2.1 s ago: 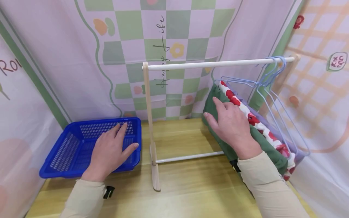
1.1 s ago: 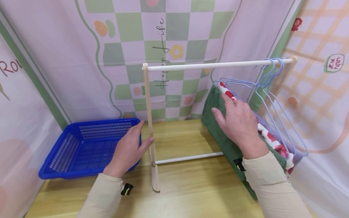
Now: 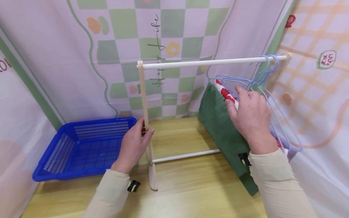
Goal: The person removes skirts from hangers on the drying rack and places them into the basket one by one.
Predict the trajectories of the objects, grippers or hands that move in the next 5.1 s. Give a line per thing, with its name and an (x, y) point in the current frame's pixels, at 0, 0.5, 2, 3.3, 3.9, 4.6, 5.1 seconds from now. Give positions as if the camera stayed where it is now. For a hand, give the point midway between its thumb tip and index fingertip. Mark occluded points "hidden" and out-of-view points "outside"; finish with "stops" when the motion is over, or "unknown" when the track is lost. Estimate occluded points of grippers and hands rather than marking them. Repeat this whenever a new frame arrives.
green skirt: (227, 137) (227, 137) (220, 140) (208, 138) (199, 137) (189, 138) (187, 140)
light blue wire hanger: (250, 87) (250, 87) (243, 91) (214, 93) (207, 93) (200, 93) (197, 94)
right hand: (240, 94) (254, 91) (250, 93) (223, 98) (217, 102) (207, 101) (202, 101)

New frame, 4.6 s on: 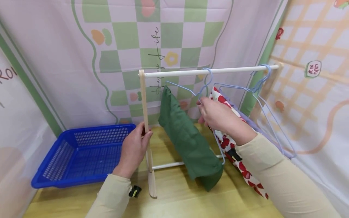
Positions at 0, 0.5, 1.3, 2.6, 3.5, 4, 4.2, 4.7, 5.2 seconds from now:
green skirt: (189, 142) (187, 143) (185, 149) (178, 153) stops
light blue wire hanger: (198, 100) (195, 101) (188, 102) (178, 103) stops
left hand: (158, 129) (158, 129) (159, 129) (159, 128) (151, 129) (165, 142) (171, 146) (173, 149) (172, 152)
right hand: (205, 107) (200, 107) (194, 104) (184, 103) stops

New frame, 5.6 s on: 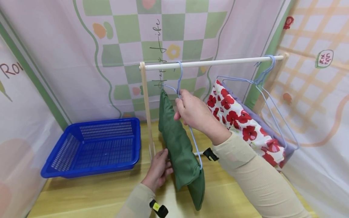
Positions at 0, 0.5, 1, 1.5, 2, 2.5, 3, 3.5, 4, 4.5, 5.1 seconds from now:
green skirt: (179, 147) (180, 147) (180, 148) (180, 148) (182, 148) (183, 149) (184, 149) (187, 151) (188, 151) (188, 152) (191, 152)
light blue wire hanger: (179, 96) (179, 96) (179, 96) (180, 96) (182, 96) (185, 95) (186, 95) (188, 95) (191, 95) (193, 95) (194, 95)
left hand: (174, 149) (176, 151) (176, 151) (175, 148) (174, 142) (170, 140) (172, 140) (173, 138) (173, 133) (171, 127) (177, 129)
right hand: (184, 96) (185, 96) (185, 96) (186, 94) (188, 95) (190, 94) (192, 94) (194, 94) (197, 96) (198, 96) (200, 95)

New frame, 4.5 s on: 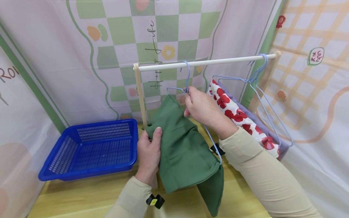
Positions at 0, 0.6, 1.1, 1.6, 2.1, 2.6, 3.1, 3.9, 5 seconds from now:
green skirt: (184, 151) (186, 151) (191, 153) (193, 155) (191, 157) (186, 158) (180, 159) (167, 156) (150, 151)
left hand: (167, 127) (173, 129) (180, 133) (184, 136) (182, 137) (174, 137) (164, 138) (142, 131) (105, 124)

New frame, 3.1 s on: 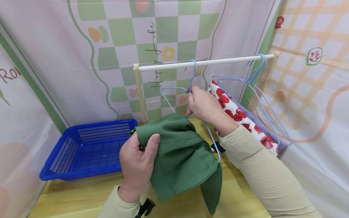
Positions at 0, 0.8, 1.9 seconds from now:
green skirt: (179, 157) (166, 154) (149, 149)
left hand: (164, 137) (142, 130) (105, 123)

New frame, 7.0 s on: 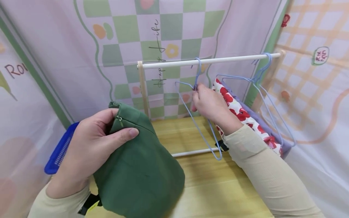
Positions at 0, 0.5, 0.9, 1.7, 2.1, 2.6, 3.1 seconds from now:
green skirt: (140, 167) (149, 169) (151, 167) (151, 164) (150, 165) (147, 167) (142, 162)
left hand: (142, 125) (147, 135) (152, 131) (150, 124) (151, 122) (159, 129) (148, 118)

